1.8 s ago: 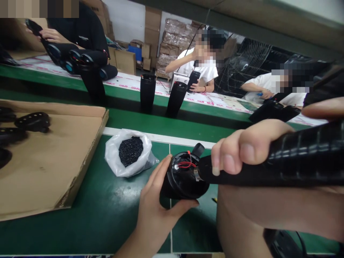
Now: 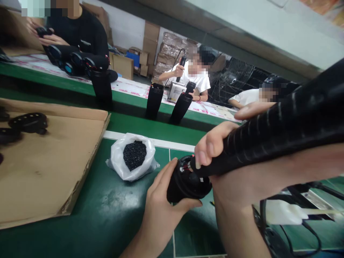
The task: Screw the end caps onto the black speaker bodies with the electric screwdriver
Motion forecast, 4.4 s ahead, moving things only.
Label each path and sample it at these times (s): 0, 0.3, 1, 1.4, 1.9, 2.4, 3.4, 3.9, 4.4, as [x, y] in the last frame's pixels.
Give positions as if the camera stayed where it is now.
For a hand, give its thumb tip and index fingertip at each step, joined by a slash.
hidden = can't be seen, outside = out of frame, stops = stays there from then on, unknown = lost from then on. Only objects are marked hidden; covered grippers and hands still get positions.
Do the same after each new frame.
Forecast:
black electric screwdriver: hidden outside [192, 169] stops
black cylindrical speaker body: [188, 181] [190, 184] [190, 185] [188, 183] [224, 106] [218, 112] [240, 117] stops
black cylindrical speaker body: [181, 108] [181, 108] [181, 108] [181, 108] [181, 108] [181, 108] [217, 96] [216, 158] [197, 191]
left hand: [195, 196]/[176, 161] [193, 196]/[174, 162] [169, 189]/[164, 171] [141, 144]/[143, 145] [130, 142]/[137, 145] [134, 145]/[137, 147] [134, 143]/[134, 147] [138, 147]/[136, 142] [138, 143]/[136, 137]

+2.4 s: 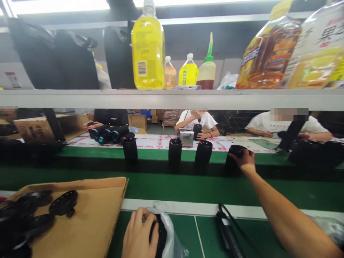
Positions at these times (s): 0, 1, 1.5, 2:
black cylindrical speaker body: [235, 160] [264, 175] stops
black cylindrical speaker body: [203, 156] [214, 156] [213, 235] outside
left hand: [153, 220]/[156, 222] [153, 216]/[154, 222] [158, 221]/[155, 213] [157, 217]/[154, 208]
right hand: [235, 148]/[241, 149] [212, 153]/[217, 151] [204, 208]/[204, 186] outside/[218, 244]

